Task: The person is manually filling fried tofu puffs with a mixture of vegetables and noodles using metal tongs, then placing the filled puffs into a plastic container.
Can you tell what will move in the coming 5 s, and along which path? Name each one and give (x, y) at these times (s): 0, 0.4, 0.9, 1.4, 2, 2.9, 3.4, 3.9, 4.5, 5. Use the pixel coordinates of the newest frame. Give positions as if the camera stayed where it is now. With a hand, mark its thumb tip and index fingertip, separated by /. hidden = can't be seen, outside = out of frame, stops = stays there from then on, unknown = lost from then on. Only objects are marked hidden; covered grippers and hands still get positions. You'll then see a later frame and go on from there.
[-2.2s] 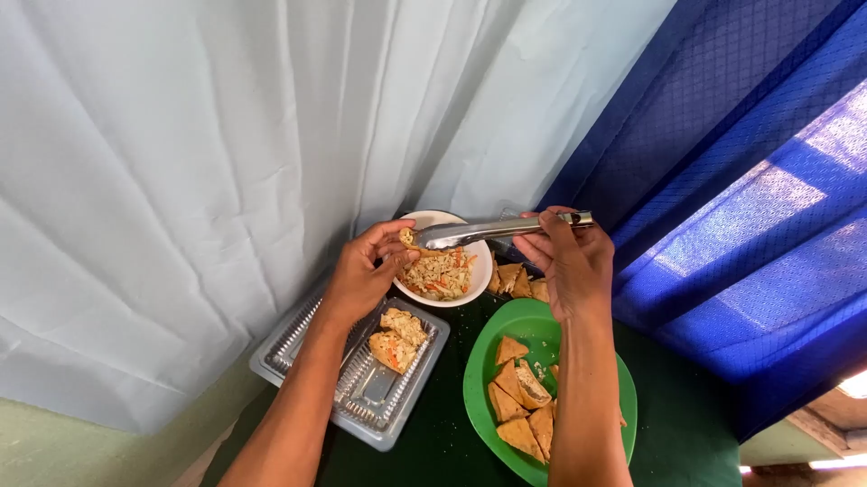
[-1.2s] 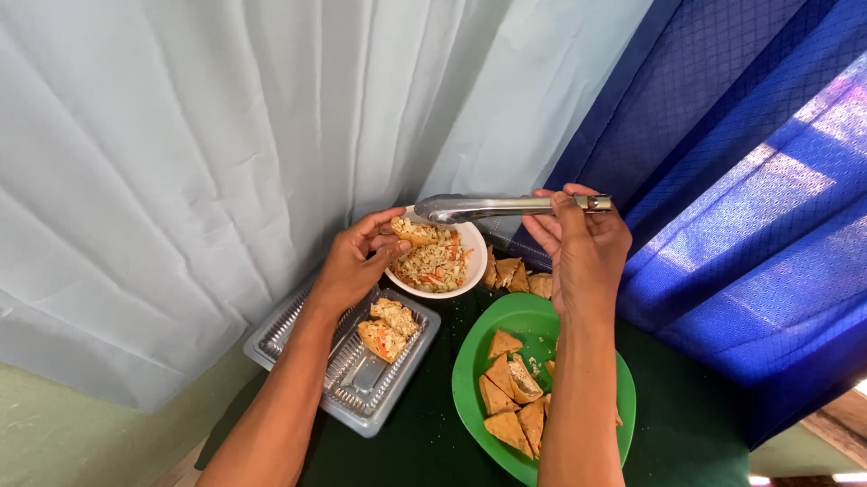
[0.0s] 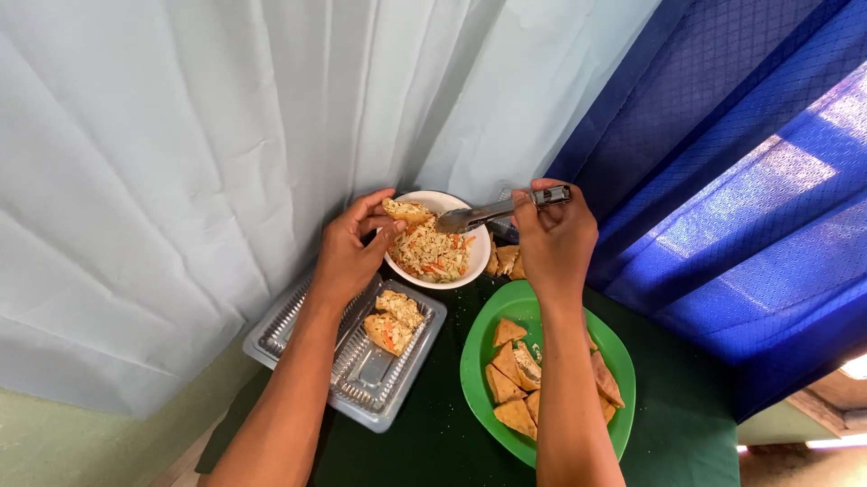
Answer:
metal tongs: (501, 208) (505, 211) (526, 206) (508, 206) (543, 206) (531, 211) (513, 203) (521, 197) (543, 206) (499, 214)
left hand: (403, 226)/(390, 190) (404, 229)/(393, 191) (404, 238)/(403, 196) (411, 242)/(408, 203) (401, 226)/(390, 193) (403, 231)/(398, 194) (411, 240)/(408, 203) (412, 238)/(407, 201) (405, 230)/(397, 197) (401, 228)/(391, 196)
right hand: (519, 197)/(533, 187) (519, 198)/(532, 186) (563, 192)/(576, 175) (551, 190)/(558, 181) (581, 191)/(591, 187) (557, 195)/(569, 184) (549, 188)/(560, 174) (564, 184)/(573, 176) (581, 192)/(589, 190) (514, 200)/(527, 191)

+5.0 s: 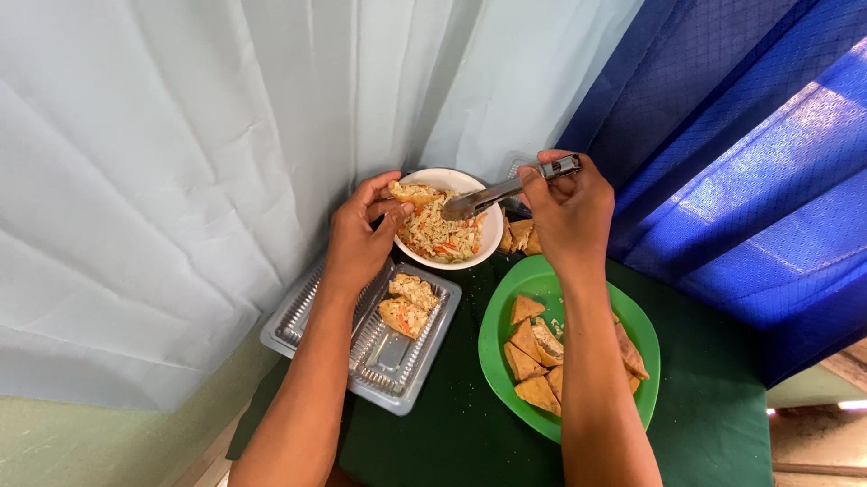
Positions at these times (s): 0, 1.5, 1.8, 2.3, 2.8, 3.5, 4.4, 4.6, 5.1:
metal tongs: (509, 187) (520, 174) (527, 173) (552, 168) (545, 169) (513, 186) (519, 171) stops
stuffed fried tofu puff: (413, 195) (423, 201) (424, 201) (424, 198) (426, 201) (419, 203) (430, 201) stops
left hand: (409, 208)/(396, 175) (420, 215)/(415, 177) (417, 214)/(412, 175) (417, 213)/(410, 176) (417, 216)/(408, 178) (422, 216)/(413, 184) (426, 216)/(410, 184) (425, 217)/(412, 185) (421, 215)/(412, 176)
right hand: (525, 171)/(539, 160) (561, 157)/(571, 139) (568, 154)/(580, 138) (599, 155)/(609, 139) (597, 154)/(604, 142) (557, 167)/(560, 166) (566, 151)/(575, 139) (554, 156)/(569, 141) (573, 156)/(575, 152)

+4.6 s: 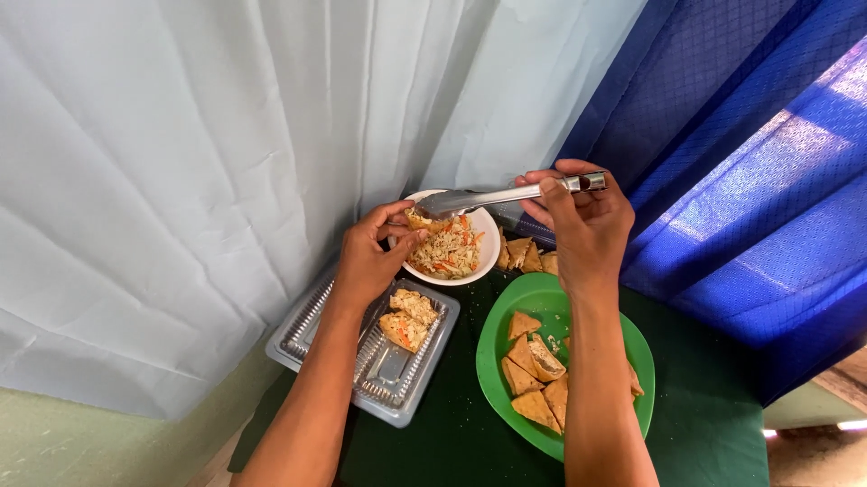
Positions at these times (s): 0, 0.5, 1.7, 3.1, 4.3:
metal tongs: (508, 195) (515, 194) (502, 214) (478, 217) (497, 229)
stuffed fried tofu puff: (428, 221) (426, 217) (417, 225) (408, 210) (407, 211)
left hand: (424, 235)/(412, 205) (420, 232)/(412, 196) (425, 242)/(413, 210) (408, 222)/(389, 193) (410, 223)/(391, 194)
right hand: (543, 178)/(557, 165) (562, 179)/(565, 175) (544, 194)/(548, 204) (495, 198)/(506, 199) (509, 213)/(515, 218)

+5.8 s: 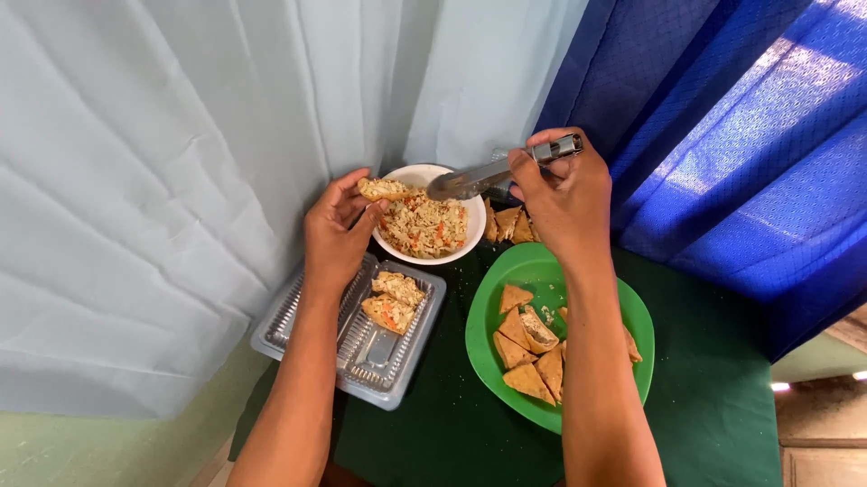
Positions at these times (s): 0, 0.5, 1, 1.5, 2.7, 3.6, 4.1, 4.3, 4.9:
metal tongs: (503, 168) (506, 169) (505, 164) (508, 160) (526, 159) (481, 176) (478, 183) (448, 204) (472, 174)
right hand: (515, 155)/(526, 148) (514, 159)/(520, 151) (517, 149)/(527, 143) (525, 144)/(539, 137) (541, 144)/(550, 136) (489, 172)/(499, 158) (483, 177)/(494, 163) (452, 204)/(456, 186) (478, 170)/(486, 156)

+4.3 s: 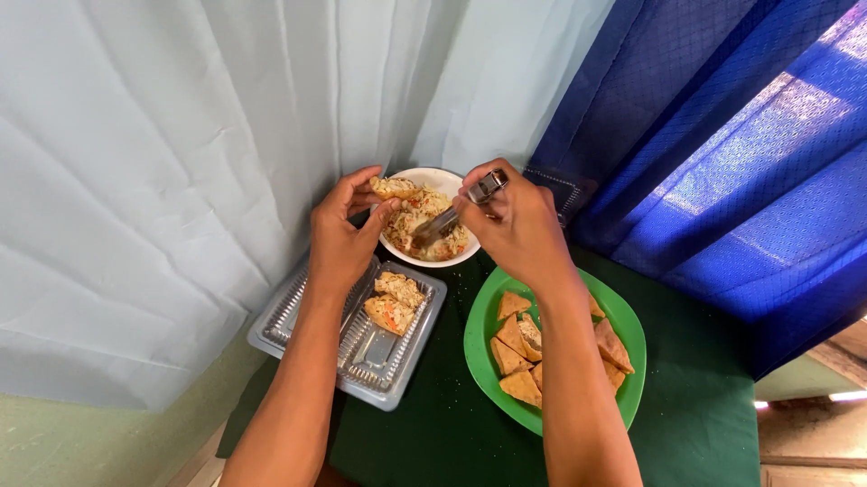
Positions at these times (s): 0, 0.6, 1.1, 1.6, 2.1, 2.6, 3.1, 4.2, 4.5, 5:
metal tongs: (458, 210) (484, 182) (499, 181) (486, 183) (527, 173) (521, 162) (498, 180) (536, 159) (500, 179) (496, 189)
stuffed fried tofu puff: (394, 188) (395, 187) (414, 138) (406, 163) (404, 179) (414, 183) (404, 175) (411, 181) (406, 177) (405, 175)
left hand: (396, 200)/(378, 170) (395, 200)/(377, 169) (418, 153)/(398, 117) (405, 178)/(390, 146) (405, 194)/(394, 156) (410, 200)/(404, 164) (402, 190)/(390, 157) (408, 196)/(399, 162) (406, 192)/(395, 160) (401, 191)/(391, 158)
right hand: (463, 210)/(468, 192) (491, 178)/(500, 165) (515, 174)/(523, 166) (492, 177)/(499, 170) (539, 160)/(549, 151) (545, 147)/(556, 139) (508, 171)/(519, 159) (559, 146)/(572, 137) (515, 168)/(526, 158) (513, 181)/(523, 171)

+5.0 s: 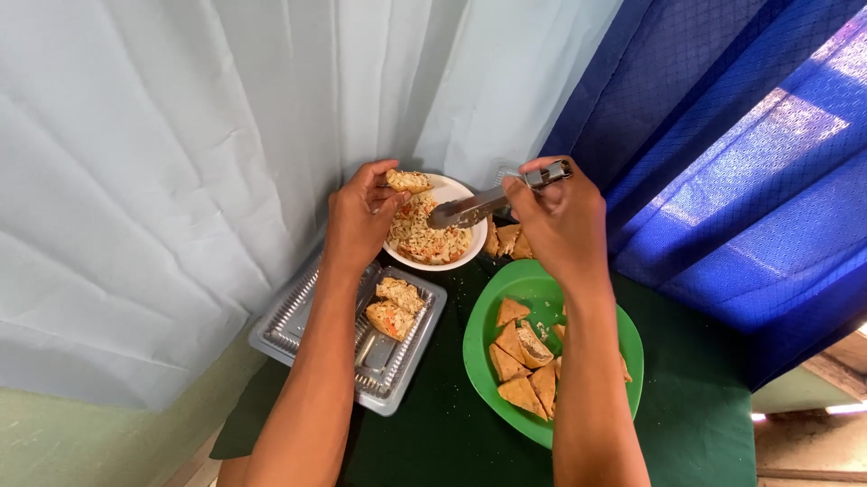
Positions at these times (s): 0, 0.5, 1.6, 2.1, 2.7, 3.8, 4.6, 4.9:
metal tongs: (497, 196) (486, 193) (500, 189) (481, 187) (537, 168) (526, 172) (500, 191) (478, 197)
right hand: (514, 189)/(524, 179) (492, 193)/(498, 180) (511, 182)/(520, 170) (494, 182)/(503, 174) (563, 156)/(571, 150) (552, 156)/(561, 153) (509, 181)/(524, 172) (490, 188)/(501, 178)

